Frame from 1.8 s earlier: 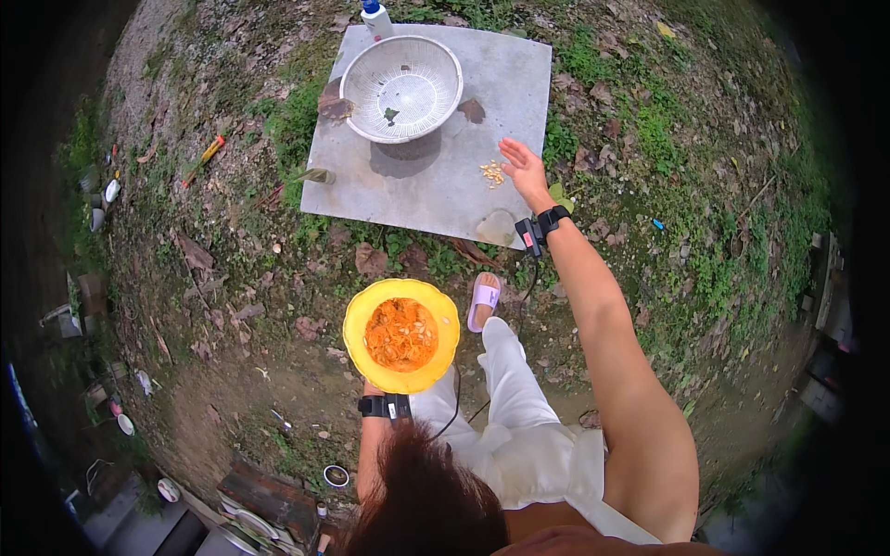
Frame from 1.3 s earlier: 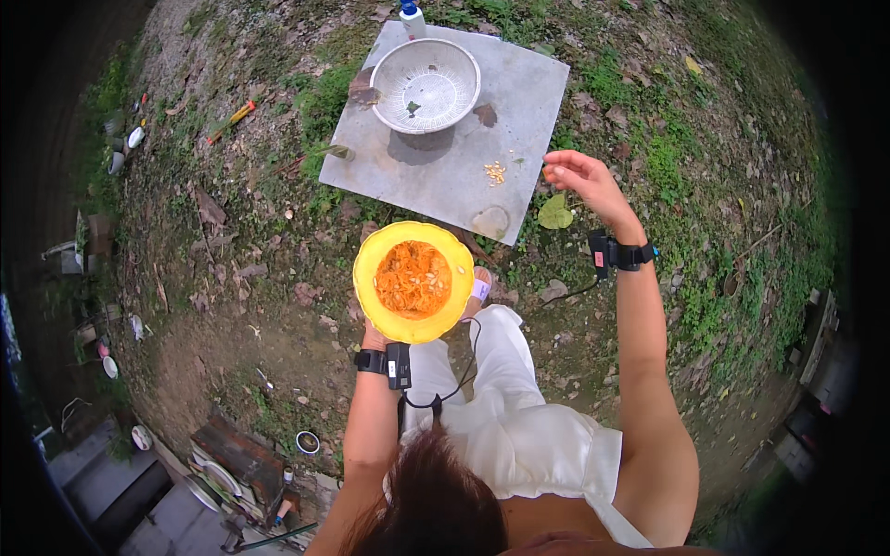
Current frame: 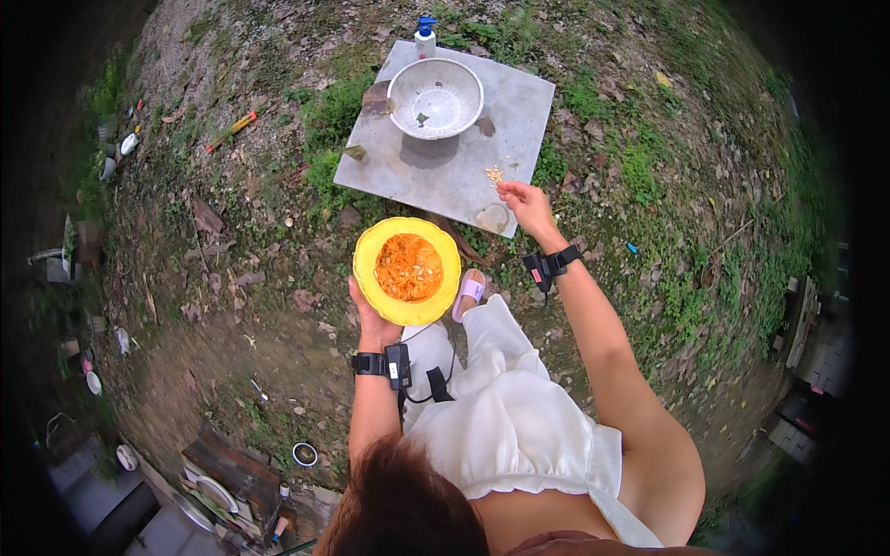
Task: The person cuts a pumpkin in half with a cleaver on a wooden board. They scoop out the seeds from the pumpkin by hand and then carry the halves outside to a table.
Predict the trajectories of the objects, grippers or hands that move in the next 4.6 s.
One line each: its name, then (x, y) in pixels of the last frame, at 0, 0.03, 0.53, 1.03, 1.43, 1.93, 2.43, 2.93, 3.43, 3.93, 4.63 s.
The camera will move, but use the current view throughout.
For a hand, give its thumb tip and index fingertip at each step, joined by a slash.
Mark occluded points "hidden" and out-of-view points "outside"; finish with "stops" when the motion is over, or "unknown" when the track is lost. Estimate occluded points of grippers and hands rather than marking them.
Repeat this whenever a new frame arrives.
yellow-orange pumpkin half: (407, 271) (410, 268) (416, 259) (428, 259) (436, 277) (421, 297) (422, 296) (423, 282) (426, 284) (421, 277) (431, 276)
left hand: (350, 275)/(386, 248) (350, 274)/(387, 247) (355, 270)/(388, 245) (359, 264)/(404, 235) (372, 266)/(421, 247) (359, 284)/(411, 266) (364, 283)/(414, 268) (405, 302)/(383, 238) (393, 295)/(392, 237) (382, 285)/(392, 236) (409, 284)/(398, 235)
right hand: (509, 197)/(500, 185) (516, 190)/(506, 176) (519, 159)/(518, 150) (524, 177)/(510, 168) (455, 296)/(435, 270) (436, 308)/(421, 295) (417, 324)/(404, 302) (411, 281)/(412, 255) (403, 291)/(404, 263) (412, 285)/(411, 268) (427, 301)/(407, 268)

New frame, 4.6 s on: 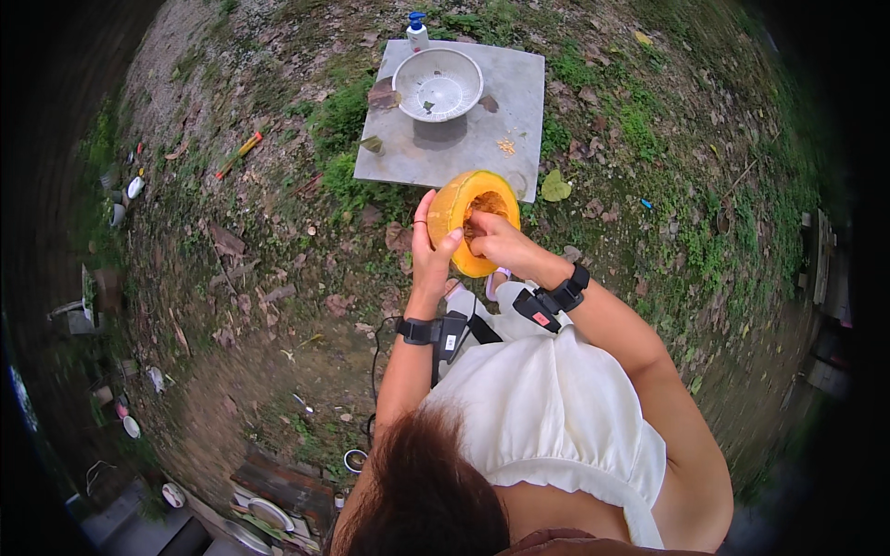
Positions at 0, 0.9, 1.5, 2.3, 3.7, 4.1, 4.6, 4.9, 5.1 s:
yellow-orange pumpkin half: (473, 222) (472, 216) (472, 212) (474, 211) (469, 196) (467, 178) (458, 209) (457, 217) (456, 217)
handful of pumpkin seeds: hidden (467, 230) (469, 223) hidden (490, 189) (510, 142) stops
left hand: (455, 230)/(435, 193) (441, 214)/(433, 192) (443, 211)/(431, 192) (454, 212)/(432, 192) (438, 189)/(452, 187) (433, 180)/(450, 173) (426, 214)/(436, 210) (424, 226)/(435, 220) (422, 227)/(434, 221)
right hand: (472, 251)/(447, 225) (467, 244)/(453, 217) (452, 232)/(452, 211) (465, 208)/(463, 209) (483, 168)/(479, 174) (512, 134)/(504, 135) (508, 145)/(503, 144) stops

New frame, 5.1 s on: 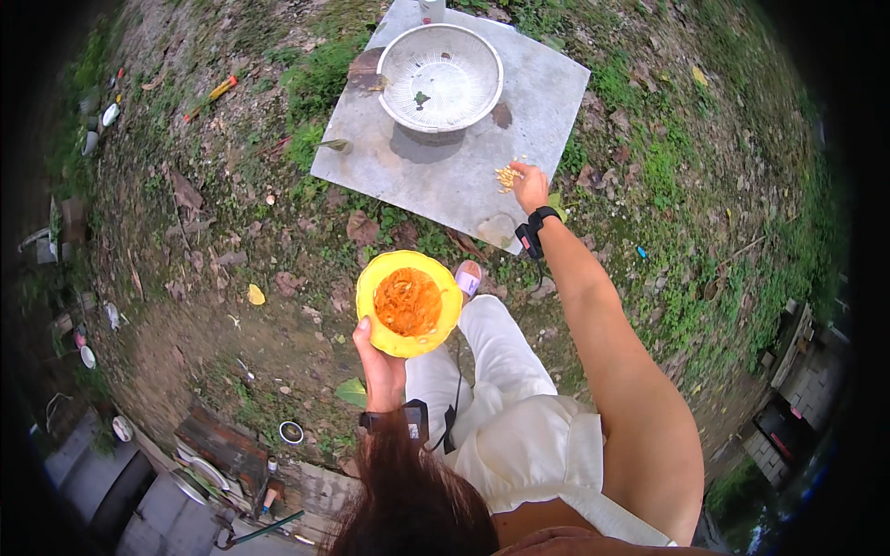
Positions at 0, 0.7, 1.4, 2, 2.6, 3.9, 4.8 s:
yellow-orange pumpkin half: (409, 303) (408, 304) (412, 301) (402, 314) (395, 353) (396, 379) (420, 374)
handful of pumpkin seeds: hidden hidden hidden hidden hidden (409, 354) (438, 352)
left hand: (361, 318)/(383, 295) (360, 318)/(382, 293) (359, 317)/(380, 285) (339, 323)/(373, 291) (377, 367)/(352, 316) (360, 393)/(353, 325) (396, 391)/(371, 323)
right hand: (515, 175)/(513, 167) (528, 173)/(527, 156) (534, 161)/(532, 142) (528, 190)/(522, 170) (401, 349)/(389, 324) (407, 359)/(395, 340) (449, 331)/(423, 325)

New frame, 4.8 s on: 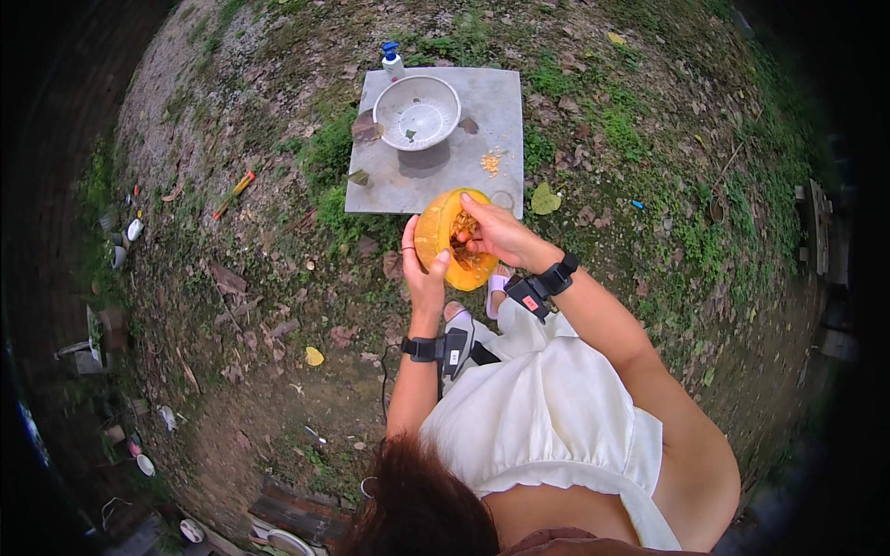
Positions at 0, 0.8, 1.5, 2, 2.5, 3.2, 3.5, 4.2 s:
yellow-orange pumpkin half: (458, 239) (461, 232) (463, 228) (463, 229) (464, 231) (462, 231) (457, 228) (446, 221)
handful of pumpkin seeds: (464, 224) (476, 216) (472, 215) (469, 217) (474, 220) (469, 224) (483, 225) (506, 218)
left hand: (444, 250)/(416, 217) (442, 242)/(419, 211) (444, 237)/(420, 207) (448, 239)/(421, 206) (445, 239)/(421, 208) (441, 240)/(420, 208) (432, 237)/(414, 208) (418, 231)/(400, 206)
right hand: (464, 199)/(449, 211) (485, 197)/(461, 201) (477, 202)/(460, 198) (471, 200)/(457, 198) (478, 206)/(460, 208) (471, 218)/(458, 216) (475, 224)/(463, 225) (502, 214)/(485, 204)

